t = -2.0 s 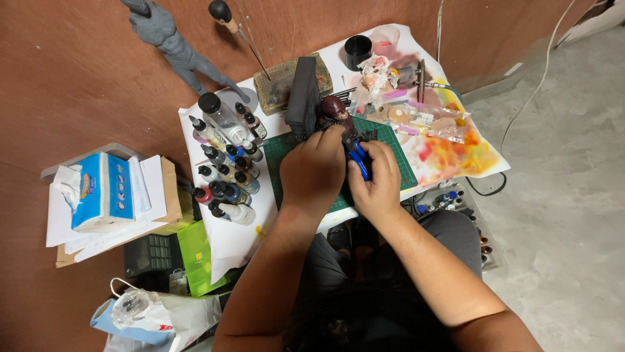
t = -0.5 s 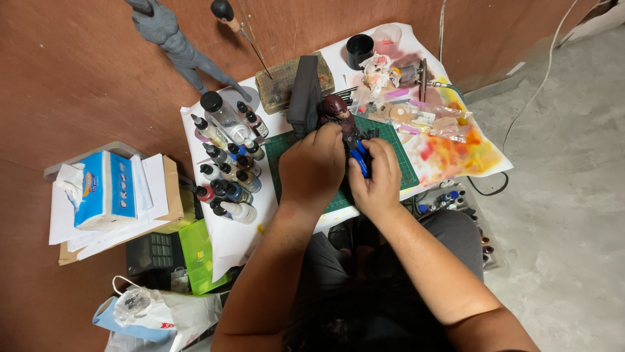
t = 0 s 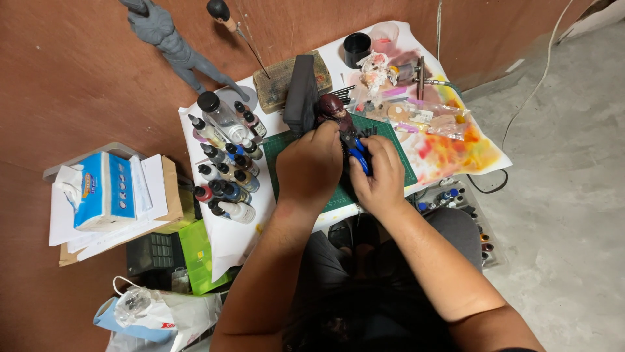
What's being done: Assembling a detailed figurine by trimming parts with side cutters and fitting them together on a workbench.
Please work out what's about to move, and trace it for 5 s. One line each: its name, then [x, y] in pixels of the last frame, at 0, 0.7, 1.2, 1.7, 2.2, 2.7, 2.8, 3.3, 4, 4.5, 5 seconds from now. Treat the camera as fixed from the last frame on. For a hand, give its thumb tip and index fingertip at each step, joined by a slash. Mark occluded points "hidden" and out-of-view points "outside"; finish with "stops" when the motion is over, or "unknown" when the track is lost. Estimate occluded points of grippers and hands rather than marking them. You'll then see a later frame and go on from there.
blue-handled side cutters: [356, 153] [360, 150] [363, 148] [363, 150] [364, 149] [366, 146] [366, 146] [370, 145] [373, 133] stops
right hand: [354, 158]/[364, 141] [357, 155]/[363, 139] [358, 153]/[362, 138] [359, 156]/[364, 140] [361, 155]/[363, 139] [363, 153]/[365, 137] [364, 153]/[365, 137] [365, 152]/[365, 138] [371, 143]/[367, 132] [377, 137]/[371, 129] [377, 144]/[371, 127]

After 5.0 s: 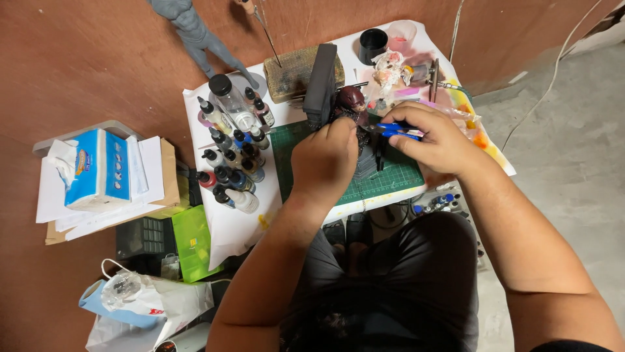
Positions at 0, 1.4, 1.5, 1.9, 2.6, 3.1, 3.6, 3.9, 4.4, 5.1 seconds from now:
blue-handled side cutters: [392, 130] [381, 136] [381, 136] [379, 137] [376, 141] stops
right hand: [391, 141]/[386, 123] [384, 143]/[378, 131] [383, 143]/[377, 131] [380, 144]/[375, 132] [379, 149]/[374, 136] stops

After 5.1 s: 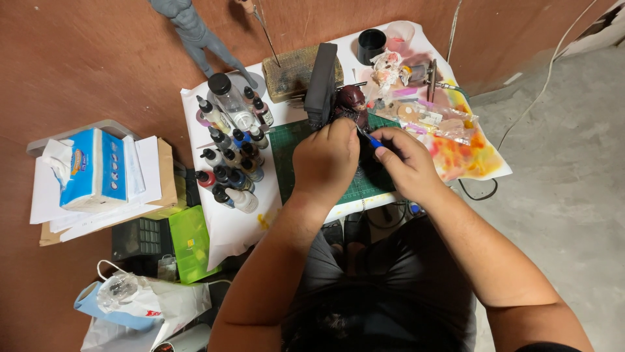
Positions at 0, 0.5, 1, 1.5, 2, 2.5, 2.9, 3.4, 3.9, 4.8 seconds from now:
right hand: [378, 148]/[374, 137] [377, 151]/[376, 137] [377, 150]/[375, 140] [382, 147]/[374, 140] [383, 147]/[373, 142] [384, 147]/[372, 143] [377, 149]/[373, 136] [373, 152]/[376, 135] [373, 152]/[380, 129] [377, 149]/[381, 126]

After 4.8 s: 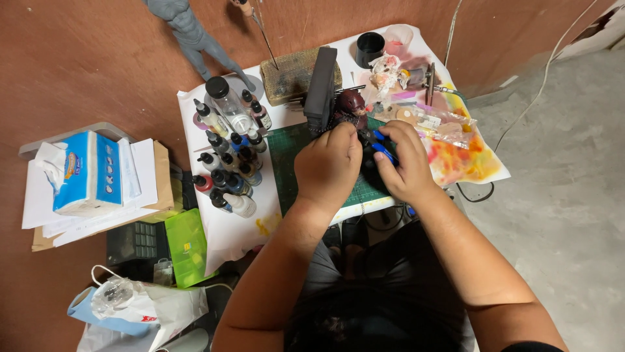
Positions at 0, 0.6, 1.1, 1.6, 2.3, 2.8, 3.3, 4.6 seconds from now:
right hand: [378, 153]/[382, 130] [380, 152]/[377, 135] [379, 152]/[374, 140] [378, 154]/[372, 146] [378, 156]/[369, 147] stops

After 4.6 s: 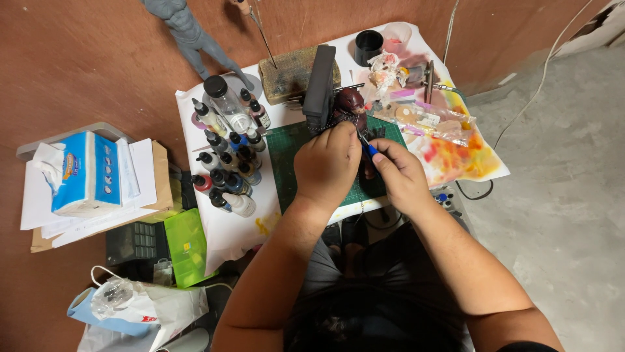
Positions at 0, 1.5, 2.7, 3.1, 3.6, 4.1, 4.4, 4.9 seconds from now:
blue-handled side cutters: [371, 149] [372, 145] [375, 145] [378, 143] stops
right hand: [377, 155]/[365, 149] [370, 155]/[380, 136] [377, 153]/[376, 139] [381, 151]/[380, 136] stops

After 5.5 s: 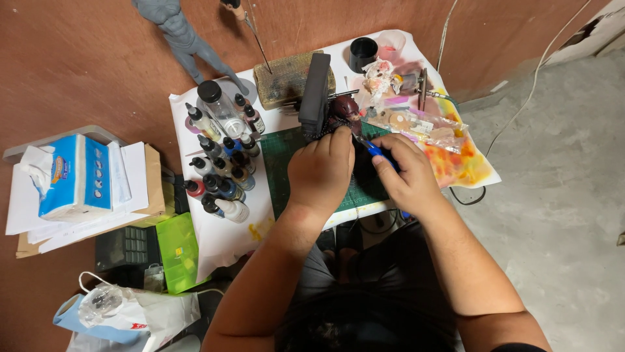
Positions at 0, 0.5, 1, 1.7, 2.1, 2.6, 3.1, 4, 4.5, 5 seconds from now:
blue-handled side cutters: [375, 150] [379, 148] [380, 148] [379, 143] [378, 140] [379, 140] [383, 140] [368, 153] [379, 143] [383, 124]
left hand: [345, 138]/[344, 134] [346, 139]/[345, 133] [345, 140]/[345, 132] [344, 142]/[345, 132] [343, 142]/[345, 131] [344, 141]/[344, 133] [344, 141]/[344, 134] [343, 141]/[342, 134] [343, 140]/[343, 133] [319, 129]/[291, 106]
right hand: [376, 156]/[373, 145] [379, 154]/[375, 146] [381, 152]/[377, 145] [385, 144]/[377, 143] [386, 142]/[375, 146] [386, 142]/[373, 139] [389, 147]/[375, 138] [344, 148]/[366, 145] [367, 134]/[376, 127] [366, 125]/[376, 114]

